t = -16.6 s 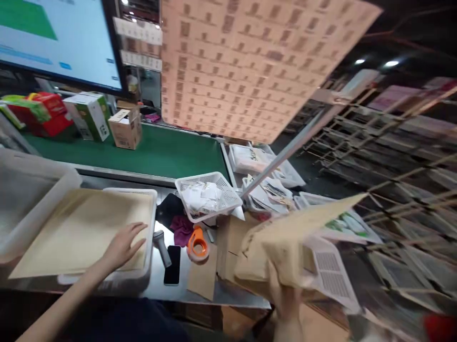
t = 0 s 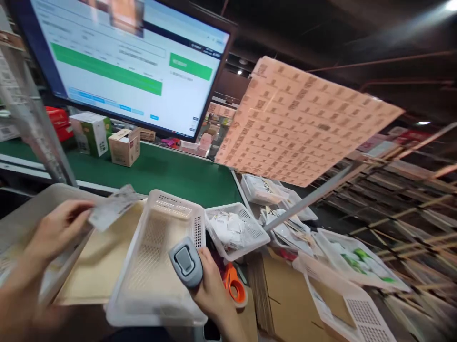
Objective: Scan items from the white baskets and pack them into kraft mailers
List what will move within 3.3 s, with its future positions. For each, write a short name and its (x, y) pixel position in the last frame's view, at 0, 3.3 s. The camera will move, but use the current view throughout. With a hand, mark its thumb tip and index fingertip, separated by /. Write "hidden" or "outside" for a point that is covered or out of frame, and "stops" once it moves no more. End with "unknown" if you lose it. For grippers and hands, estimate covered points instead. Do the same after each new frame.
gray handheld barcode scanner: (187, 264) (196, 276)
small white paper label: (114, 207) (172, 267)
left hand: (93, 210)/(93, 208) (125, 221)/(120, 220)
right hand: (192, 277)/(188, 271) (197, 292)/(197, 283)

